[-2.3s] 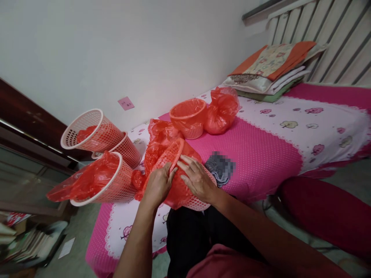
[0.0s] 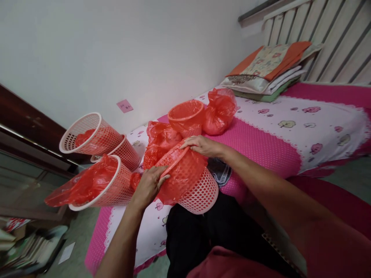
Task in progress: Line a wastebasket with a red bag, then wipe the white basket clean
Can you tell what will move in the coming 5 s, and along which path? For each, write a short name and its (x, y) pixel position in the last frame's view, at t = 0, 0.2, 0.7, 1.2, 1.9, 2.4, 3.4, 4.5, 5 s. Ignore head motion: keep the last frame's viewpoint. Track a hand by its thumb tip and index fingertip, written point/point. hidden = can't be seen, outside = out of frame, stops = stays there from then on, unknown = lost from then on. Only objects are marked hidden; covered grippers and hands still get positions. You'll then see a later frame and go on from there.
pink perforated wastebasket: (189, 181) (189, 181) (189, 181) (187, 183) (184, 185) (181, 187) (180, 188) stops
red plastic liner bag: (181, 170) (180, 170) (186, 164) (183, 168) (182, 168) (180, 170) (175, 169) (174, 173) (174, 173)
left hand: (170, 174)/(171, 170) (164, 170)/(162, 153) (170, 158)/(171, 163) (165, 162)/(169, 156) (170, 163)/(176, 158) (174, 163)/(178, 154) (161, 167)/(164, 155) (155, 171)/(162, 167) (164, 169)/(170, 165)
right hand: (190, 148)/(178, 151) (186, 146)/(178, 149) (186, 153)/(180, 143) (183, 154)/(183, 154) (190, 156)/(186, 153) (180, 159)/(178, 160) (179, 157)/(176, 158) (180, 161)/(180, 163) (173, 167)/(169, 161)

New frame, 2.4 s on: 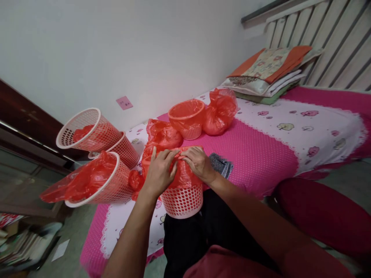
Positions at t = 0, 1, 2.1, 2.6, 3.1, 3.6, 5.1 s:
red plastic liner bag: (180, 168) (175, 168) (174, 171) (174, 171) (173, 170) (175, 171) (172, 169)
left hand: (175, 162)/(179, 152) (161, 165)/(164, 153) (155, 169)/(162, 165) (164, 167)/(170, 164) (153, 169)/(159, 168) (165, 170)/(170, 156) (149, 166)/(154, 166)
right hand: (180, 157)/(178, 158) (180, 156)/(177, 156) (180, 159)/(180, 162) (173, 166)/(170, 159) (183, 157)/(177, 157) (179, 160)/(173, 161) (193, 149)/(185, 150)

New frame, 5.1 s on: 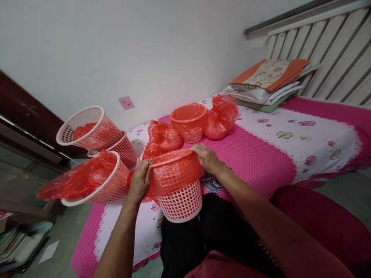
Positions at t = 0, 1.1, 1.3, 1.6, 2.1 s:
pink perforated wastebasket: (177, 188) (180, 173) (181, 178) (182, 180) (184, 181)
red plastic liner bag: (174, 171) (181, 175) (182, 179) (183, 181) (185, 181)
left hand: (151, 167)/(155, 167) (156, 203)/(149, 186) (145, 193)/(136, 182) (153, 185)/(142, 173) (155, 189)/(147, 171)
right hand: (195, 152)/(188, 153) (216, 179)/(204, 171) (220, 187)/(208, 177) (220, 187)/(208, 178) (220, 166)/(209, 153)

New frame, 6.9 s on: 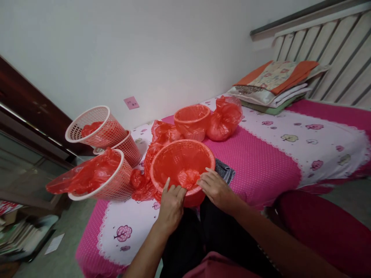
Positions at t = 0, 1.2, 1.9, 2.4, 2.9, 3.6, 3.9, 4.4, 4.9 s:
left hand: (180, 193)/(186, 196) (163, 183)/(156, 182) unknown
right hand: (201, 185)/(196, 187) (186, 192)/(184, 198) (185, 200)/(181, 204) (181, 197)/(180, 201) (186, 198)/(182, 202) (188, 187)/(187, 193) (191, 178)/(191, 182) (193, 181)/(193, 185) (195, 194)/(196, 201)

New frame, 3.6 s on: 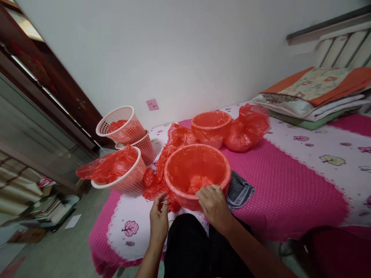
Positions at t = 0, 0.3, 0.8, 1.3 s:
left hand: (168, 198)/(166, 194) (178, 213)/(175, 207) (184, 195)/(180, 192) (174, 184)/(170, 174)
right hand: (200, 195)/(198, 201) (204, 187)/(204, 191) (206, 190)/(206, 194) (207, 205)/(207, 213)

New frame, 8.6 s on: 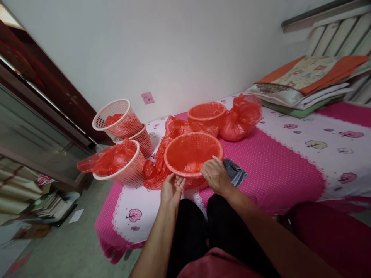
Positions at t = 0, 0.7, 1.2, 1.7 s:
left hand: (175, 174)/(174, 175) (186, 178)/(184, 179) (187, 171)/(185, 175) (188, 171)/(184, 174)
right hand: (202, 169)/(201, 174) (201, 170)/(202, 174) (234, 159)/(228, 161) (216, 163)/(214, 168)

